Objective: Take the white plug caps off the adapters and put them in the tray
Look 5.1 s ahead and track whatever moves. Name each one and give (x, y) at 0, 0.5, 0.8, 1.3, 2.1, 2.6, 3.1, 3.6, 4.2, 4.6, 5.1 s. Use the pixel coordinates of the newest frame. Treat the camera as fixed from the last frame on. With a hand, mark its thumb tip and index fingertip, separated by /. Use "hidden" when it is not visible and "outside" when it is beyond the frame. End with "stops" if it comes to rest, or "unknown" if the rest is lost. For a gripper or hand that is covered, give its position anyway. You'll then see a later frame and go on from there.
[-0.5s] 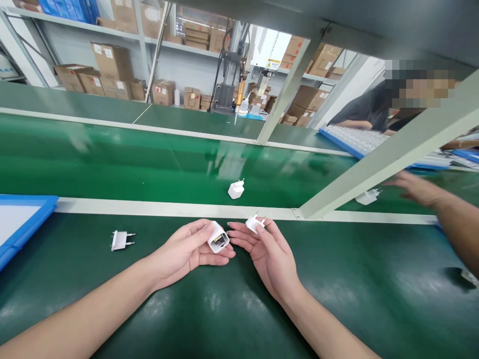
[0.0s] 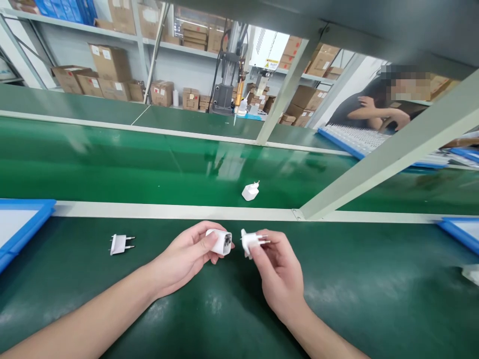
white two-pin plug cap: (251, 242) (232, 251) (233, 250) (233, 255) (235, 262) (237, 267) stops
white adapter body: (219, 241) (217, 250) (219, 250) (223, 254) (227, 259) (228, 264) stops
left hand: (222, 229)/(227, 234) (223, 228)/(226, 247) (221, 232)/(223, 251) (224, 236)/(224, 257) (225, 240)/(225, 261) (226, 245)/(226, 266) (228, 242)/(228, 265) stops
right hand: (251, 242)/(251, 238) (234, 254)/(233, 252) (235, 253)/(235, 257) (237, 258)/(232, 260) (236, 266)/(240, 279) (235, 272)/(245, 285) (238, 273)/(250, 288) (238, 273)/(248, 288) (238, 272)/(249, 287) (237, 273)/(250, 287) (235, 270)/(245, 285)

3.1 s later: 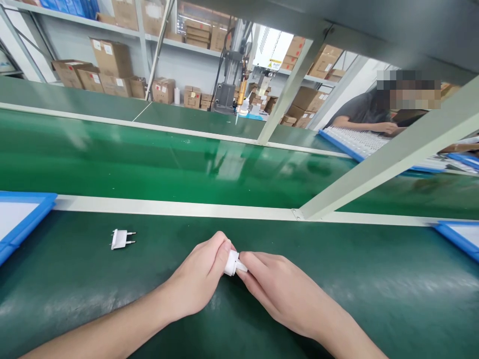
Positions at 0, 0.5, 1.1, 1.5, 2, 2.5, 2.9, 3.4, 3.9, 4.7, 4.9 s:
white two-pin plug cap: (239, 264) (238, 266) (239, 265) (238, 266) (237, 264) (253, 261) (253, 268) (250, 275) (250, 283) (251, 276) (250, 277)
white adapter body: (231, 262) (229, 263) (231, 262) (230, 264) (229, 263) (243, 277) (234, 276) (235, 284) (234, 291) (234, 282) (233, 275)
left hand: (230, 240)/(229, 263) (229, 240)/(229, 263) (229, 241)/(228, 263) (228, 242)/(227, 263) (229, 239)/(229, 263) (246, 257)/(247, 283) (255, 285)/(244, 283) (253, 297)/(244, 284) (252, 304)/(237, 291) (256, 294)/(247, 278) (257, 290)/(254, 271)
right hand: (239, 272)/(251, 287) (239, 271)/(249, 286) (239, 270)/(250, 285) (238, 271)/(251, 286) (236, 268)/(246, 283) (247, 256)/(253, 264) (245, 270)/(254, 278) (247, 276)/(250, 282) (251, 288)/(244, 289) (255, 283)/(250, 283) (249, 285)/(245, 282)

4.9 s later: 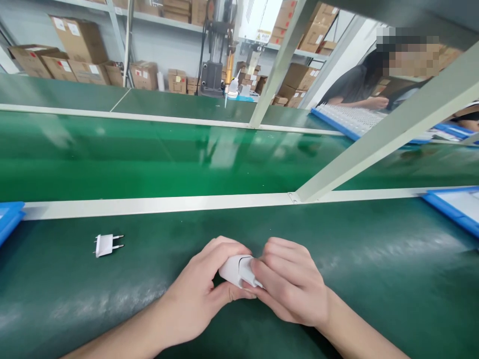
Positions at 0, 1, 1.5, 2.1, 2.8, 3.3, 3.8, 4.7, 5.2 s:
white two-pin plug cap: (249, 272) (247, 266) (263, 252) (247, 269) (244, 268) (241, 266) (236, 266) (240, 263) (239, 263)
left hand: (257, 285)/(253, 264) (256, 283)/(249, 268) (255, 286)/(254, 261) (256, 288)/(252, 267) (252, 285)/(246, 255) stops
right hand: (248, 281)/(244, 278) (255, 275)/(244, 270) (263, 251)/(258, 242) (247, 275)/(234, 260) (239, 272)/(243, 270) (238, 269)/(242, 270) (240, 271)/(241, 273) (238, 261)/(243, 268) (236, 263)/(242, 274)

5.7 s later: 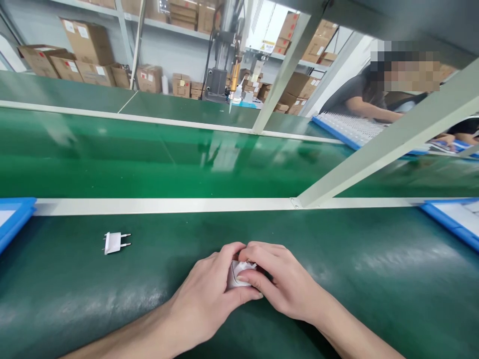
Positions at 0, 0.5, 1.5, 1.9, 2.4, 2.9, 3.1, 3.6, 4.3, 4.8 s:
white two-pin plug cap: (244, 269) (244, 272) (257, 251) (244, 274) (241, 271) (237, 274) (236, 272) (241, 276) (244, 274) (244, 268)
left hand: (256, 287)/(248, 253) (258, 297)/(251, 250) (249, 291)/(236, 262) (252, 291)/(229, 280) (251, 286)/(229, 280) (243, 282)/(224, 278) (240, 280)/(224, 275) (249, 284)/(226, 281) (245, 284)/(230, 283) (250, 285)/(227, 278)
right hand: (241, 267)/(243, 276) (249, 275)/(241, 276) (256, 248)/(253, 239) (241, 276)/(240, 274) (240, 276)/(239, 277) (237, 276)/(247, 291) (237, 275)/(247, 290) (235, 279)/(247, 283) (233, 279)/(253, 289) (237, 270)/(252, 278)

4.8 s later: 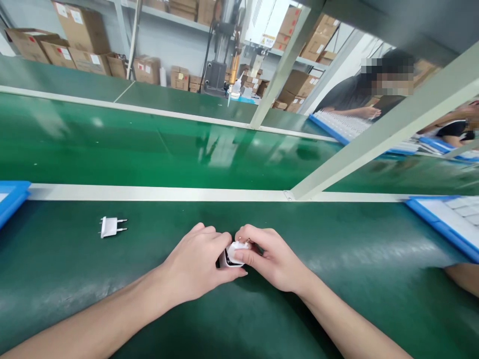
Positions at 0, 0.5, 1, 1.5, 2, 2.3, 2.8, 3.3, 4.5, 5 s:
white two-pin plug cap: (238, 250) (252, 233) (235, 253) (234, 252) (235, 250) (233, 252) (234, 252) (230, 251) (231, 256) (242, 247)
right hand: (231, 252)/(246, 259) (253, 241)/(244, 226) (235, 252)/(234, 254) (237, 251)/(236, 258) (238, 249)/(235, 253) (236, 251)/(235, 258) (234, 252)/(236, 262) (229, 253)/(235, 264) (226, 268)/(237, 268) (240, 246)/(237, 242)

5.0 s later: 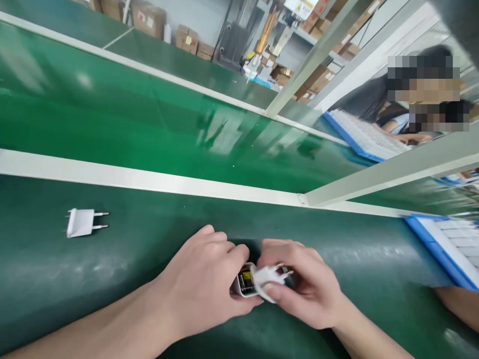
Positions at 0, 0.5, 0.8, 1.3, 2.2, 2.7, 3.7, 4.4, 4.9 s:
white two-pin plug cap: (268, 280) (282, 260) (261, 283) (255, 284) (251, 282) (258, 278) (266, 283) (304, 268) (288, 272)
white adapter body: (246, 281) (247, 284) (243, 286) (240, 284) (241, 284) (243, 276) (253, 286) (263, 294) (261, 288)
left hand: (254, 290)/(234, 279) (253, 295)/(234, 282) (246, 291)/(230, 283) (244, 285)/(231, 281) (250, 286)/(231, 283) (250, 287)/(255, 283) (269, 305)/(267, 282) (264, 308)/(269, 281) (254, 294)/(261, 296)
right hand: (267, 281)/(259, 269) (299, 268)/(271, 245) (268, 294)/(263, 287) (259, 283)/(256, 287) (260, 282)/(256, 296) (263, 286)/(258, 292) (268, 293)/(270, 286) (303, 255)/(303, 265) (266, 276)/(268, 272)

